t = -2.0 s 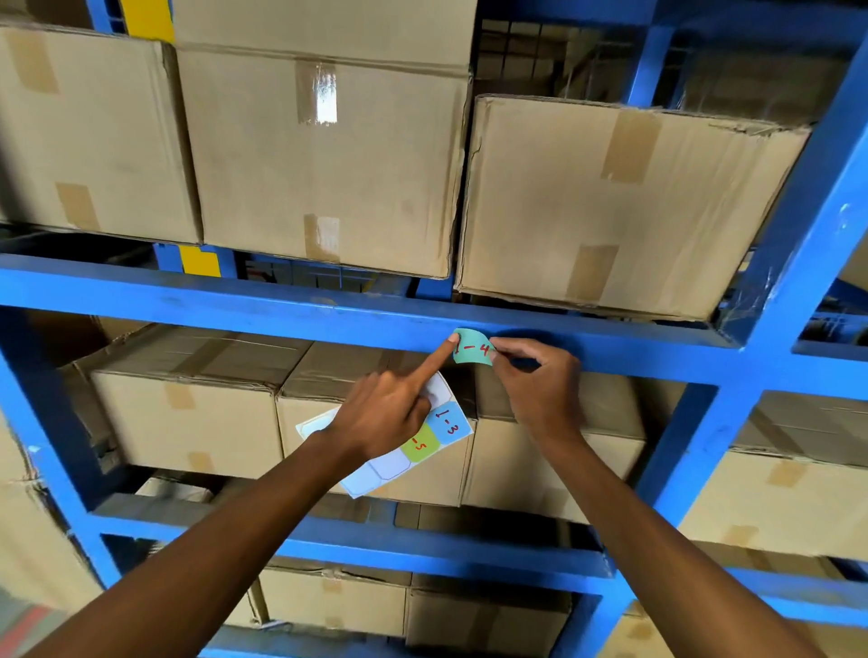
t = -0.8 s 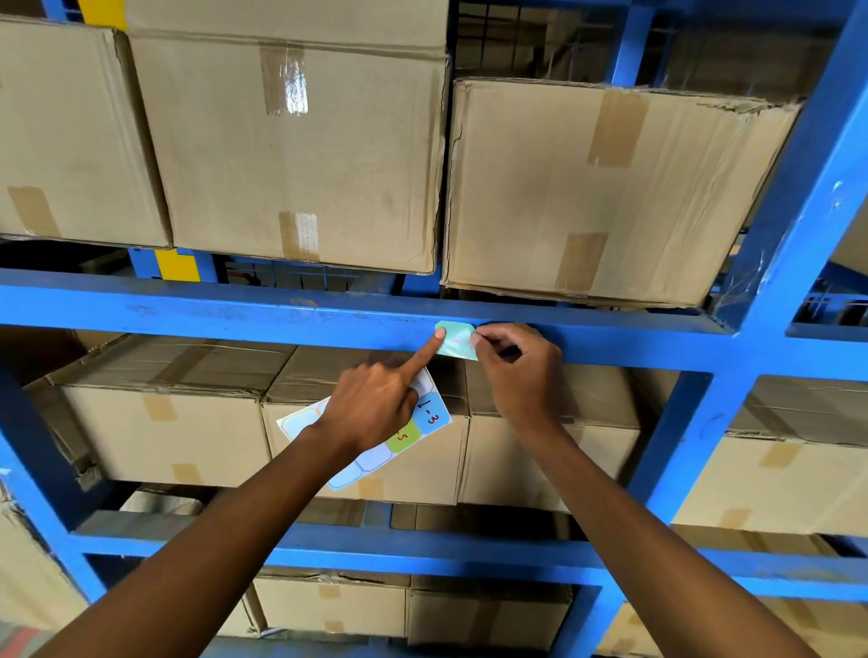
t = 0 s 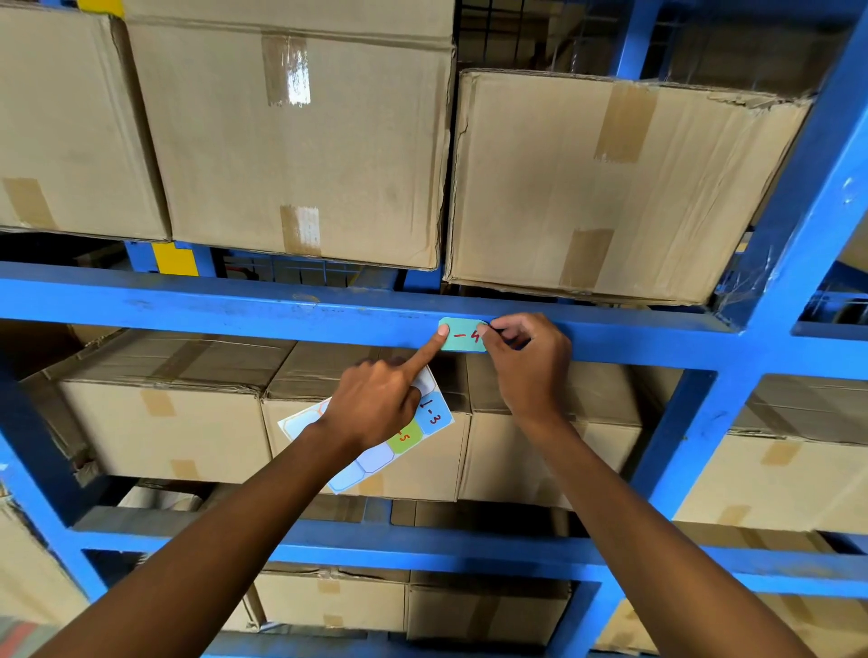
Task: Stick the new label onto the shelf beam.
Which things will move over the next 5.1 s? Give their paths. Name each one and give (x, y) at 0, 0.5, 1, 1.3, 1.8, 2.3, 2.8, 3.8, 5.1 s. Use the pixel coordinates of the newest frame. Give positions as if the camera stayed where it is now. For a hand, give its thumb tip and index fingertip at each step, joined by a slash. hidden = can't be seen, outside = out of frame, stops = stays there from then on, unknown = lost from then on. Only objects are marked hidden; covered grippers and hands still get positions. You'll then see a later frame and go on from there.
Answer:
blue label marked 1-3: (430, 412) (426, 413) (407, 420) (410, 425) (568, 385) outside outside outside outside
green label marked 1-5: (403, 434) (399, 434) (389, 446) (384, 453) (563, 434) (860, 396) outside outside outside
white label backing sheet: (368, 431) (363, 433) (342, 439) (347, 443) (527, 452) (786, 408) outside outside outside
left hand: (419, 379)/(437, 316) (422, 381)/(438, 313) (403, 397)/(433, 341) (414, 404)/(432, 338) (488, 390)/(484, 318) (751, 333)/(789, 234) outside outside outside
right hand: (482, 325)/(495, 322) (476, 326)/(490, 294) (469, 338)/(491, 300) (468, 356)/(494, 303) (608, 370)/(602, 355) outside outside outside outside

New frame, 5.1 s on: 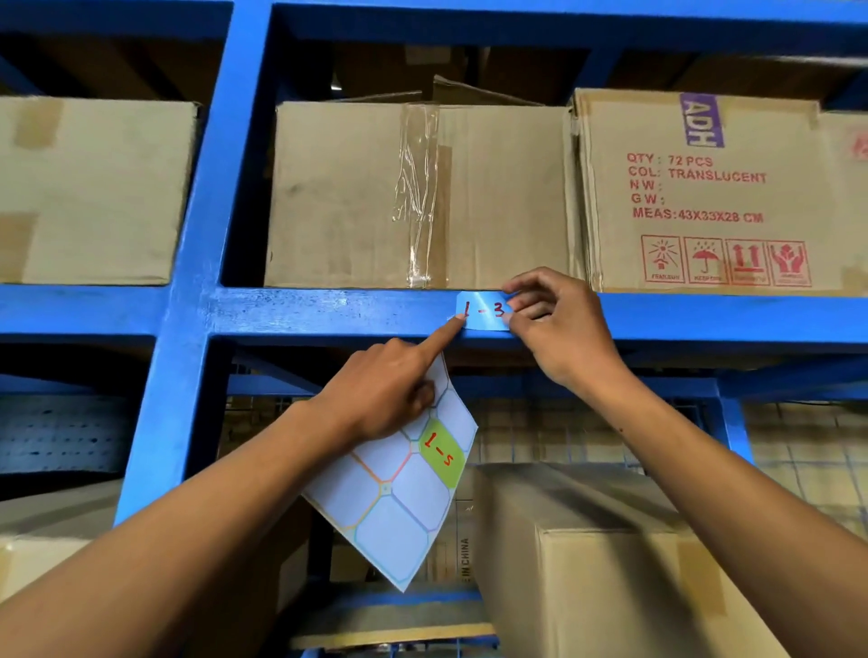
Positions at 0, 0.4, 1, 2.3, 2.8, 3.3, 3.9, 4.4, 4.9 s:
green label marked 1-5: (441, 452) (443, 455) (436, 462) (430, 456) (447, 495) (504, 452) (497, 485) outside outside
white label backing sheet: (391, 468) (395, 470) (388, 479) (380, 462) (390, 504) (461, 478) (451, 520) outside outside
left hand: (427, 375)/(462, 296) (431, 373)/(470, 298) (427, 385)/(465, 303) (433, 376)/(473, 282) (428, 409)/(460, 312) (442, 381)/(421, 315) (421, 416)/(418, 374) outside/(454, 628) outside
right hand: (509, 314)/(501, 292) (512, 316)/(506, 289) (505, 304)/(511, 287) (533, 337)/(525, 287) (533, 365)/(523, 314) (533, 458)/(531, 415) (534, 493)/(534, 493) outside outside

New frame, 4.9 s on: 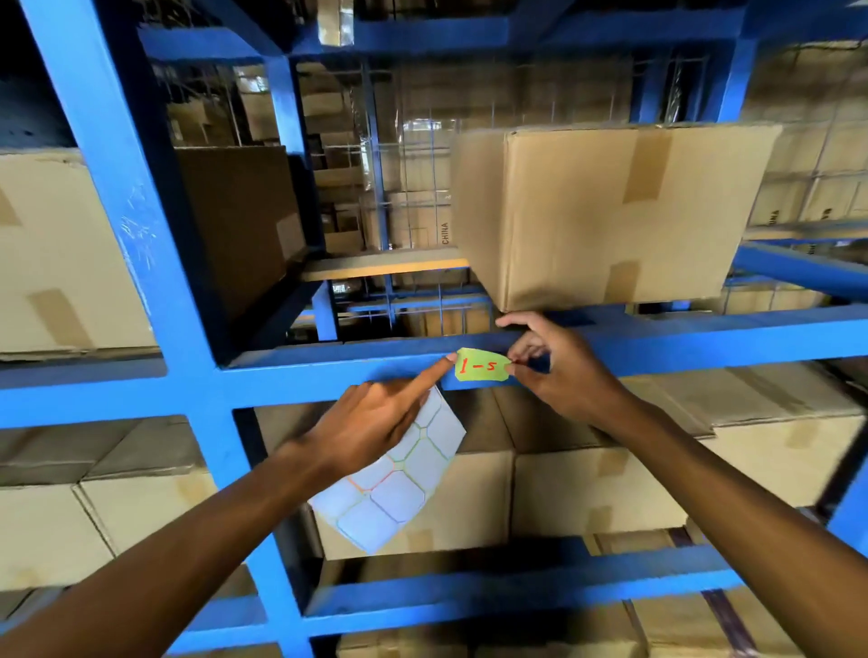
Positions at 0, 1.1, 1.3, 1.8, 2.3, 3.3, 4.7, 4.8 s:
white label backing sheet: (389, 464) (381, 467) (380, 466) (380, 469) (376, 468) (375, 463) (371, 475) (379, 485)
left hand: (423, 393)/(443, 338) (404, 400)/(455, 355) (407, 398)/(456, 355) (403, 399)/(458, 356) (404, 397)/(455, 353) (403, 397)/(455, 354) (409, 410)/(466, 380) (412, 420)/(458, 377)
right hand: (506, 369)/(492, 323) (500, 376)/(490, 335) (504, 374)/(493, 339) (502, 368)/(497, 335) (497, 362)/(502, 330) (497, 358)/(508, 318) (479, 387)/(518, 340) (484, 388)/(517, 340)

